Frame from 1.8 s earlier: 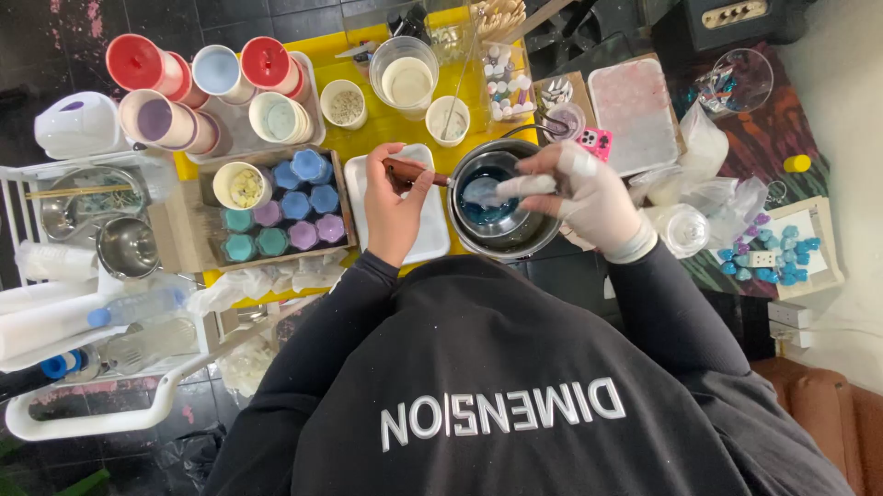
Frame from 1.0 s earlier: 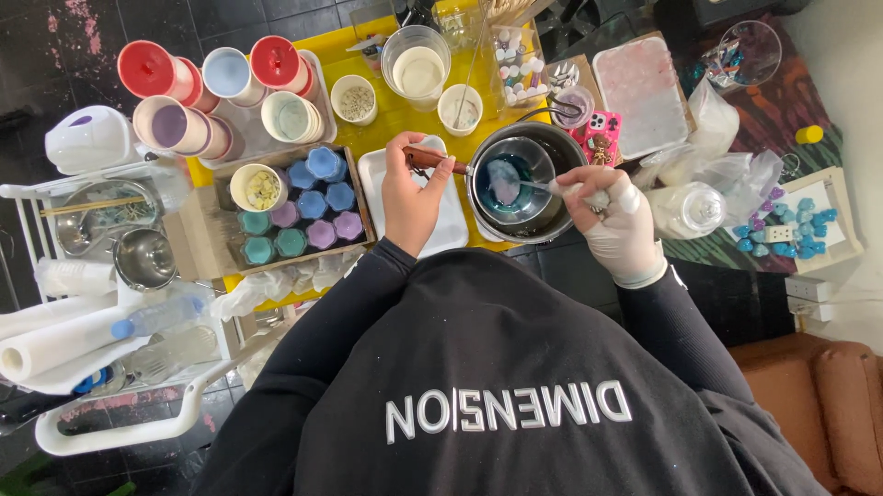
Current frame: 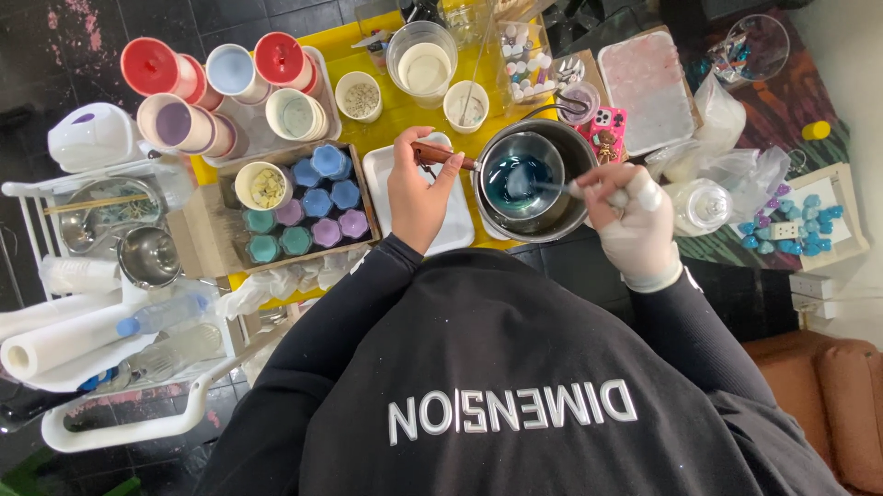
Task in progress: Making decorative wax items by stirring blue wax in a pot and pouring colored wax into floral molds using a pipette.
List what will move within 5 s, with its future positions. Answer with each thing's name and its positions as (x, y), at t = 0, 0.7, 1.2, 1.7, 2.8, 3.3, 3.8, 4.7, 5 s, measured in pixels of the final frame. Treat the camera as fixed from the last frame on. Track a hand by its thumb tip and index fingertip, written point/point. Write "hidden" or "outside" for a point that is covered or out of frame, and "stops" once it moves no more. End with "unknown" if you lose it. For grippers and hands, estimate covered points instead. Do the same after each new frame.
thin metal tool with white wrapped handle: (573, 189) (564, 182) (554, 187) (552, 177) (560, 173) (561, 178) (552, 184) (560, 205) (568, 191)
flower-shaped glass of purple wax: (355, 223) (355, 223) (355, 223) (355, 223) (355, 223) (355, 223) (346, 227) (392, 231) (394, 235)
left hand: (458, 158)/(430, 132) (434, 186)/(390, 152) (372, 247)/(359, 235) (346, 249)/(328, 241) (360, 241)/(331, 229) (366, 235)/(336, 218) (365, 237)/(335, 218) (399, 241)/(389, 215) (409, 250)/(395, 216)
right hand: (588, 193)/(600, 192) (583, 186)/(601, 180) (568, 197)/(581, 188) (574, 182)/(587, 179) (578, 177)/(586, 172) (583, 185)/(598, 182) (562, 195)/(580, 190) (574, 208)/(584, 203) (589, 198)/(605, 200)

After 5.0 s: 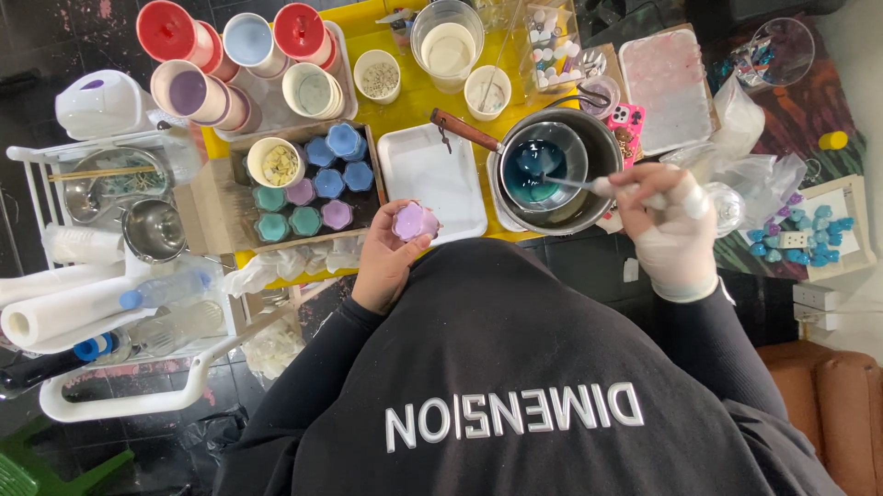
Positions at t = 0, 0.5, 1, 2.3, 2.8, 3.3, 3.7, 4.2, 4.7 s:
thin metal tool with white wrapped handle: (597, 186) (597, 218) (599, 205) (606, 213) (615, 207) (600, 227) (604, 223) (611, 230) (649, 163)
left hand: (427, 239)/(414, 203) (423, 236)/(412, 205) (422, 238)/(409, 206) (429, 238)/(416, 206) (429, 239)/(417, 208) (431, 240)/(418, 207) (432, 240)/(419, 208) (431, 238)/(419, 207) (447, 245)/(426, 203)
right hand: (619, 194)/(636, 196) (618, 245)/(624, 243) (627, 219)/(633, 216) (630, 238)/(637, 238) (640, 231)/(647, 228) (636, 255)/(648, 251) (636, 252)/(646, 248) (643, 252)/(659, 248) (679, 166)/(707, 155)

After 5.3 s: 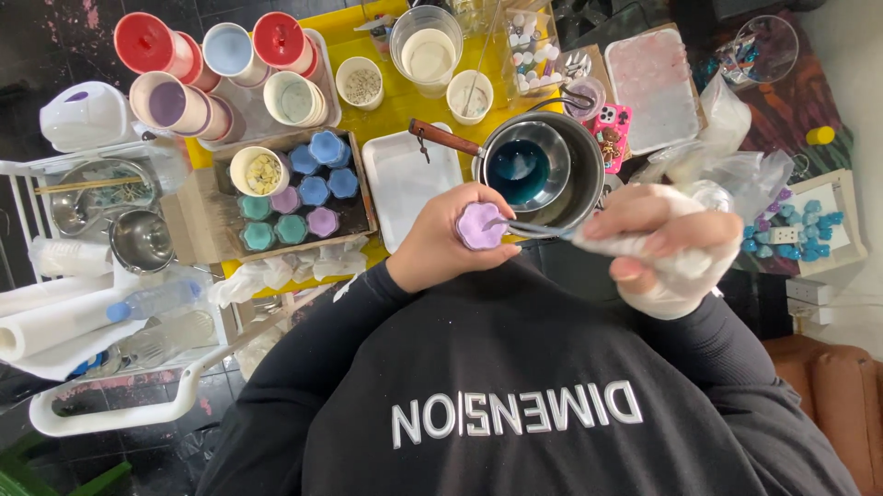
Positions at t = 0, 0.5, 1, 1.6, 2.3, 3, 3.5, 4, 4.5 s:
thin metal tool with white wrapped handle: (579, 238) (531, 261) (493, 255) (493, 247) (499, 190) (571, 120) (587, 134) (617, 131) (584, 207)
flower-shaped glass of purple wax: (480, 226) (465, 242) (464, 244) (469, 266) (464, 234) (513, 172) (525, 170) (509, 155) (516, 176)
left hand: (512, 252)/(505, 216) (487, 260)/(483, 232) (481, 265)/(480, 233) (484, 309)/(501, 263) (487, 249)/(482, 219) (519, 196)/(516, 154) (514, 200)/(508, 148) (519, 187)/(507, 131) (542, 203)/(534, 154)
right hand: (617, 268)/(664, 231) (552, 301)/(591, 273) (485, 282)/(508, 260) (498, 263)/(513, 234) (497, 181)/(528, 154) (584, 77)/(613, 75) (621, 94)/(633, 98) (670, 99)/(674, 108) (581, 266)/(627, 237)

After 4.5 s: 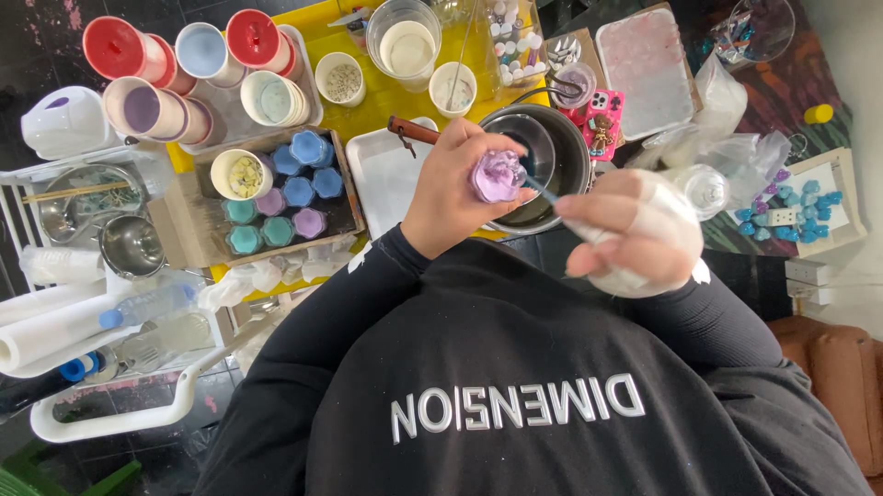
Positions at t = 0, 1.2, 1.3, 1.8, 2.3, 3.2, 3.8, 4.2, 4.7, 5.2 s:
thin metal tool with white wrapped handle: (563, 207) (576, 128) (575, 128) (575, 130) (583, 147) (568, 168) (577, 138) (580, 132) (601, 149) (571, 183)
flower-shaped glass of purple wax: (498, 175) (503, 177) (500, 175) (500, 169) (498, 161) (498, 192) (509, 176) (510, 159) (503, 154) (496, 149)
left hand: (526, 201)/(515, 152) (507, 189)/(505, 145) (502, 186)/(503, 144) (499, 176)/(502, 139) (506, 166)/(501, 131) (512, 215)/(507, 181) (516, 195)/(507, 153) (505, 168)/(511, 138) (499, 138)/(505, 125) (512, 167)/(495, 121)
right hand: (563, 267)/(607, 237) (593, 78)/(618, 85) (594, 76)/(619, 81) (605, 79)/(624, 81) (615, 108)/(642, 120) (577, 142)/(613, 144) (593, 84)/(619, 85) (614, 88)/(629, 90) (645, 121)/(653, 128) (563, 205)/(588, 198)

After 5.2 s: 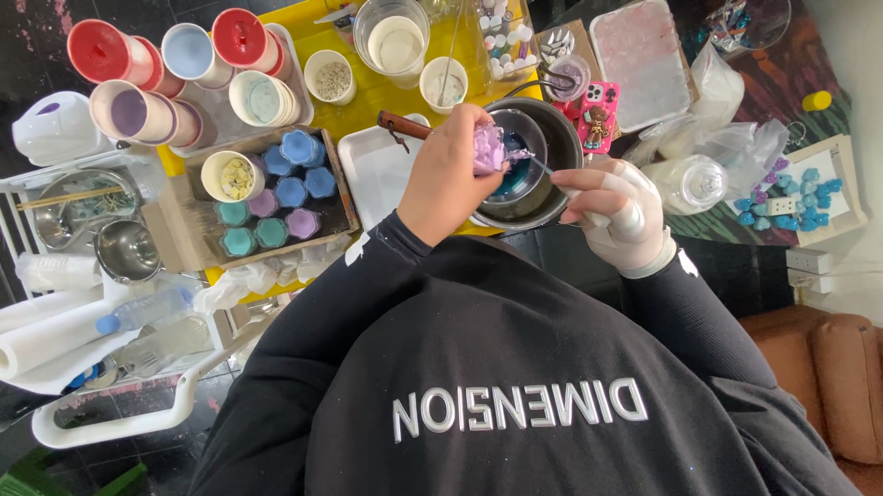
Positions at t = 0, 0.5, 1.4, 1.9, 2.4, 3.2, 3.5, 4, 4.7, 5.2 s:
thin metal tool with white wrapped handle: (563, 183) (571, 182) (564, 165) (565, 166) (556, 174) (596, 160) (568, 184) (555, 193) (605, 171) (564, 222)
flower-shaped glass of purple wax: (487, 150) (483, 142) (484, 168) (489, 166) (489, 159) hidden hidden (492, 153) (485, 146) (482, 173)
left hand: (504, 168)/(485, 122) (483, 169)/(485, 112) (492, 185)/(492, 153) (497, 165)/(493, 147) (488, 154)/(490, 141) (504, 142)/(509, 137) (494, 134)/(505, 123) (480, 137)/(489, 120) (476, 169)/(494, 122) (497, 212)/(503, 157)
right hand: (555, 205)/(580, 199) (561, 198)/(588, 188) (566, 176)/(606, 165) (570, 175)/(601, 163) (564, 184)/(591, 170) (644, 140)/(645, 142) (566, 203)/(577, 201) (552, 215)/(565, 219) (638, 193)/(668, 194) (577, 244)/(604, 253)

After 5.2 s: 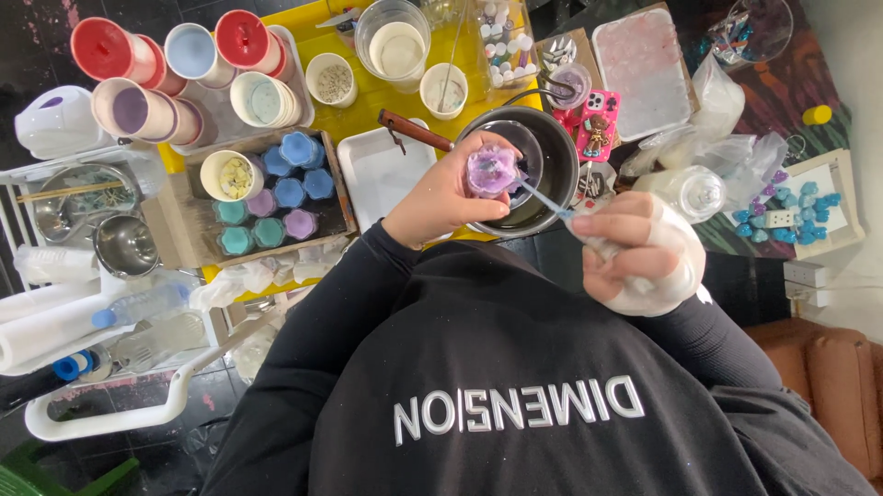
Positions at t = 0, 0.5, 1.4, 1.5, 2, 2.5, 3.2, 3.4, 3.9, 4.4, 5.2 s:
thin metal tool with white wrapped handle: (573, 220) (538, 224) (539, 235) (529, 240) (530, 237) (531, 232) (562, 224) (562, 219) (615, 218) (595, 218) (614, 219)
flower-shaped glass of purple wax: (491, 171) (481, 190) (471, 192) (469, 192) (463, 189) (481, 187) (490, 167) (495, 171) (515, 182) (504, 206) (509, 174)
left hand: (504, 210)/(512, 155) (504, 206)/(493, 169) (493, 225)/(489, 189) (488, 221)/(484, 189) (476, 213)/(472, 181) (491, 208)/(493, 169) (511, 193)/(491, 149) (510, 199)/(512, 157) (513, 204)/(525, 161) (496, 240)/(515, 189) (516, 207)/(526, 140)
right hand: (584, 243)/(612, 252) (547, 242)/(560, 252) (553, 255)/(578, 271) (535, 265)/(564, 275) (547, 255)/(563, 268) (531, 266)/(547, 267) (570, 246)/(597, 267) (565, 239)/(589, 259) (626, 244)/(652, 260) (607, 240)/(637, 254) (628, 239)/(659, 256)

